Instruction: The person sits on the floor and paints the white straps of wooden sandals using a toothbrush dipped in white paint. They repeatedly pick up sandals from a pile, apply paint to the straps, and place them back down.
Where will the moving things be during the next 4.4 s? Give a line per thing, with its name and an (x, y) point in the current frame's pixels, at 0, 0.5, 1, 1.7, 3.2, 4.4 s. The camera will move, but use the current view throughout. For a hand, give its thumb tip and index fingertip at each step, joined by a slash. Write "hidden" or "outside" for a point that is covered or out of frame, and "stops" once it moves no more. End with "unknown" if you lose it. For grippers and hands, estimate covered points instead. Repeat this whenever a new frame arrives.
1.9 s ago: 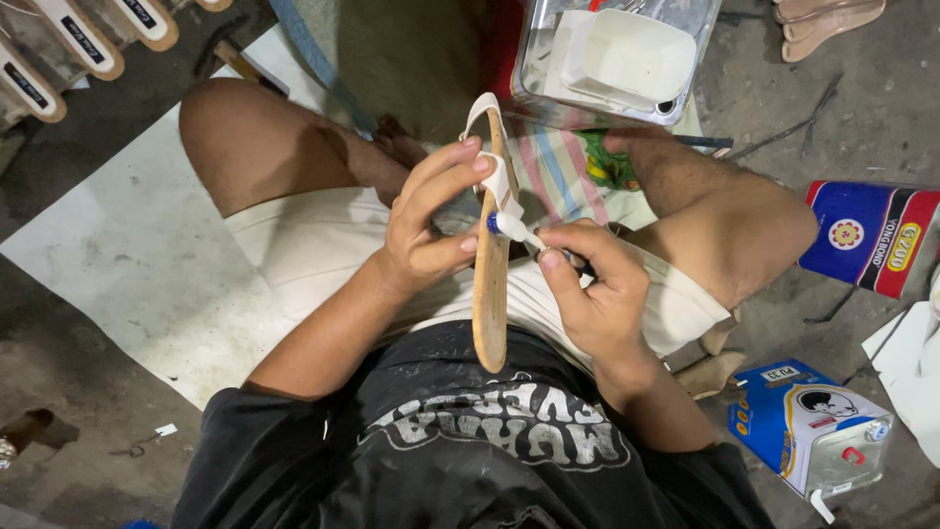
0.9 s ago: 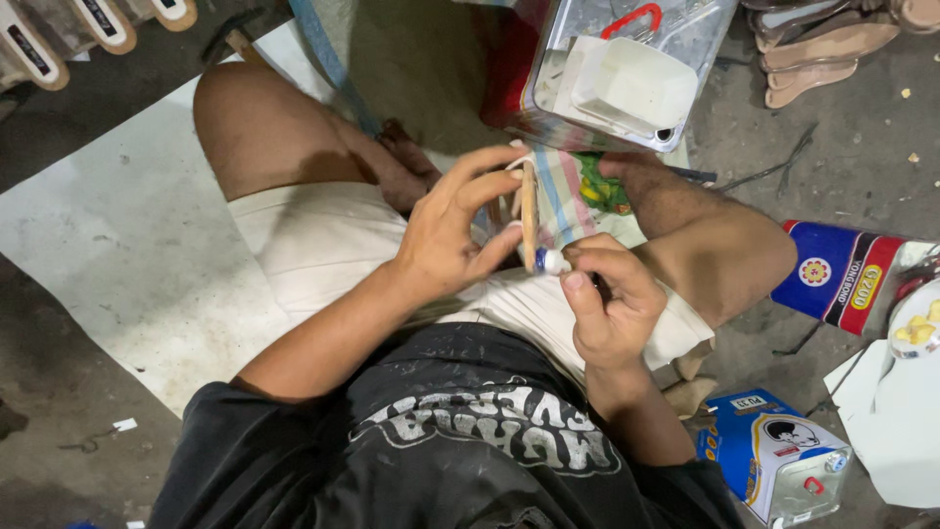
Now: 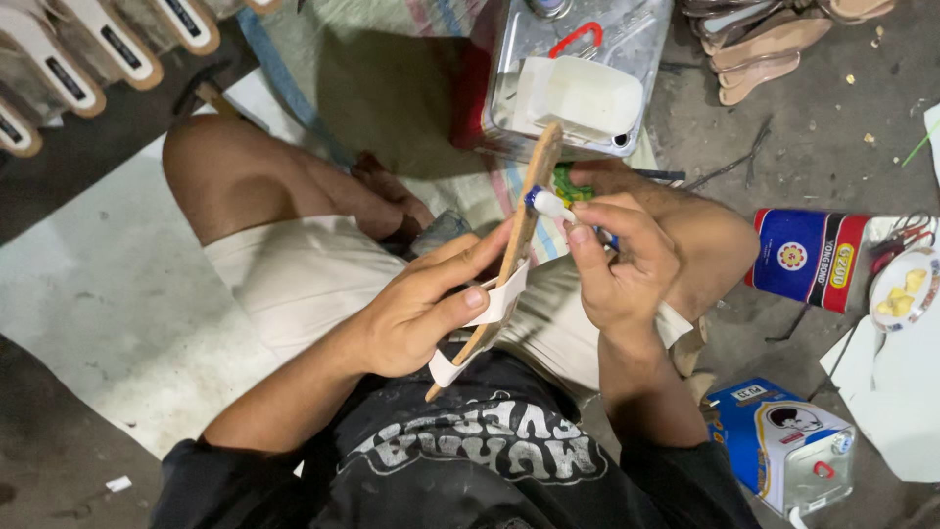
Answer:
white and blue toothbrush: (576, 222) (566, 257) (558, 272) (545, 258) (547, 283) (567, 216)
tan sandal with white straps: (504, 267) (505, 260) (505, 254) (491, 227) (481, 205) (463, 204)
left hand: (483, 297)/(510, 222) (477, 284)/(504, 207) (477, 273)/(499, 198) (465, 254)/(484, 269) (464, 245)/(488, 252) (429, 221)/(462, 210)
right hand: (575, 226)/(583, 209) (561, 257)/(567, 246) (558, 272)/(565, 260) (547, 259)/(552, 247) (553, 273)/(556, 263) (554, 235)/(551, 224)

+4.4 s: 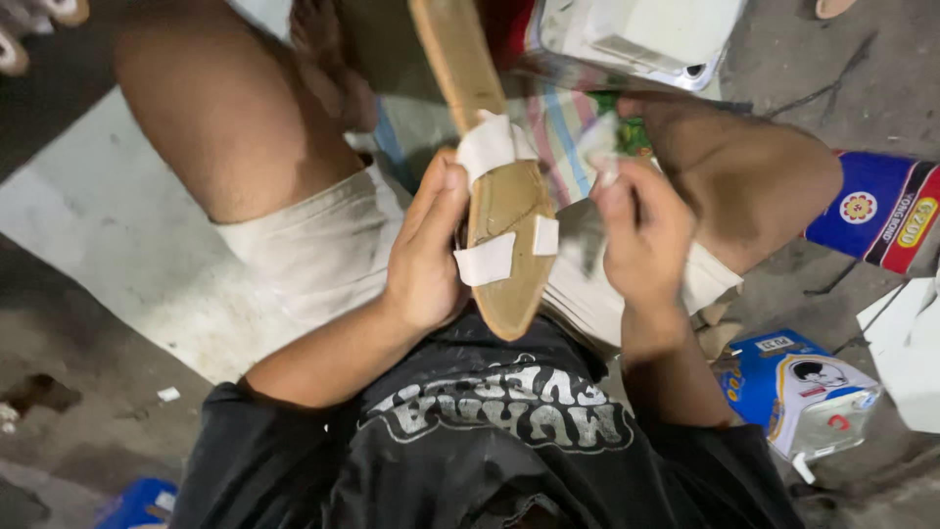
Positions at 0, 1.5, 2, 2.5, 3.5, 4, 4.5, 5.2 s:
white and blue toothbrush: (608, 173) outside outside outside outside outside outside (567, 203)
tan sandal with white straps: (489, 154) outside outside outside stops
tan sandal with white straps: hidden hidden outside outside outside outside outside (513, 132)
left hand: (450, 175)/(488, 163) outside unknown
right hand: (591, 195)/(588, 180) outside (841, 35)/(889, 5) (861, 34)/(911, 6) outside outside outside (504, 266)/(539, 229)

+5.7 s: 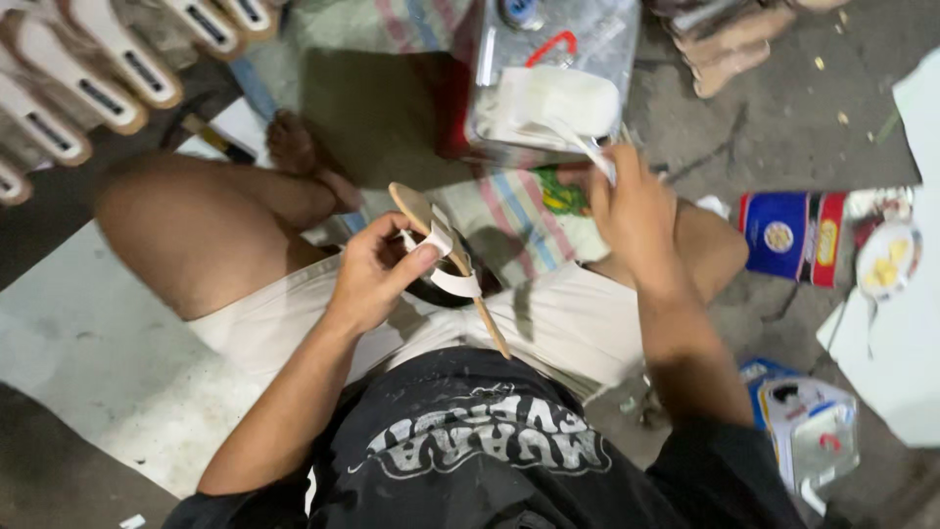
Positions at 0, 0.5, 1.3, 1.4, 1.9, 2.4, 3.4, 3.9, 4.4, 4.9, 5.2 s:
white and blue toothbrush: (599, 157) (635, 123) (540, 266) (543, 264) (532, 282) (538, 285) (572, 240) (564, 255) (563, 280) (562, 262) (538, 252)
tan sandal with white straps: (452, 267) (422, 233) (477, 237) (478, 236) (474, 240) (480, 252) (512, 299) (505, 305) (512, 301) (507, 308) (476, 312)
left hand: (431, 251)/(428, 223) (461, 269)/(414, 200) (496, 289)/(473, 256) (498, 289)/(474, 258) (499, 293)/(459, 248) (502, 305)/(468, 266) (511, 340)/(503, 221) (488, 297)/(499, 208) (465, 265)/(474, 194) (469, 266)/(478, 199) (425, 260)/(447, 205)
right hand: (595, 171)/(605, 154) (614, 121)/(613, 110) (543, 273)/(545, 257) (547, 270)/(549, 254) (536, 287)/(539, 272) (538, 287)/(545, 271) (570, 252)/(577, 234) (563, 259)/(570, 242) (566, 276)/(571, 262) (568, 266)/(574, 246) (547, 259)/(551, 246)

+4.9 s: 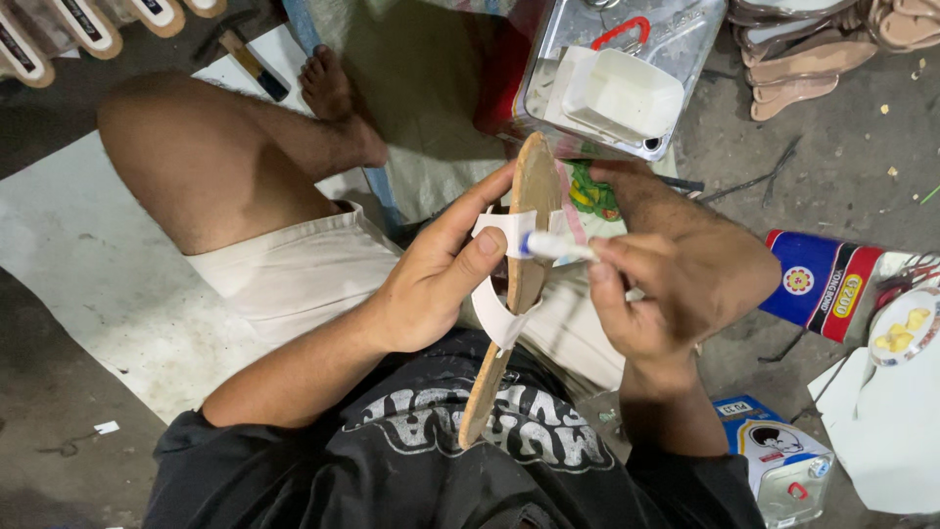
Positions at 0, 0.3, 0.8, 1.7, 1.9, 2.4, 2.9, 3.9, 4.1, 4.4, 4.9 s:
white and blue toothbrush: (590, 254) (566, 239) (673, 104) (580, 243) (572, 259) (568, 277) (570, 294) (578, 286) (582, 285) (585, 272) (585, 265)
tan sandal with white straps: (514, 291) (489, 286) (479, 291) (517, 274) (514, 262) (503, 239) (493, 217) (496, 218) (512, 236) (517, 236) (513, 177)
left hand: (497, 240)/(516, 171) (450, 225)/(481, 172) (463, 310)/(483, 201) (501, 286)/(513, 184) (496, 279)/(500, 175) (496, 255)/(465, 156) (488, 245)/(439, 147) (495, 259)/(442, 154) (506, 278)/(469, 166) (509, 265)/(476, 157) (504, 210)/(458, 100)
right hand: (595, 260)/(608, 239) (574, 248)/(581, 236) (654, 95)/(662, 84) (574, 249)/(582, 237) (567, 262)/(576, 248) (563, 279)/(576, 267) (568, 294)/(578, 283) (580, 290)/(586, 277) (583, 288)/(592, 273) (583, 276)/(593, 261) (581, 271)/(592, 258)

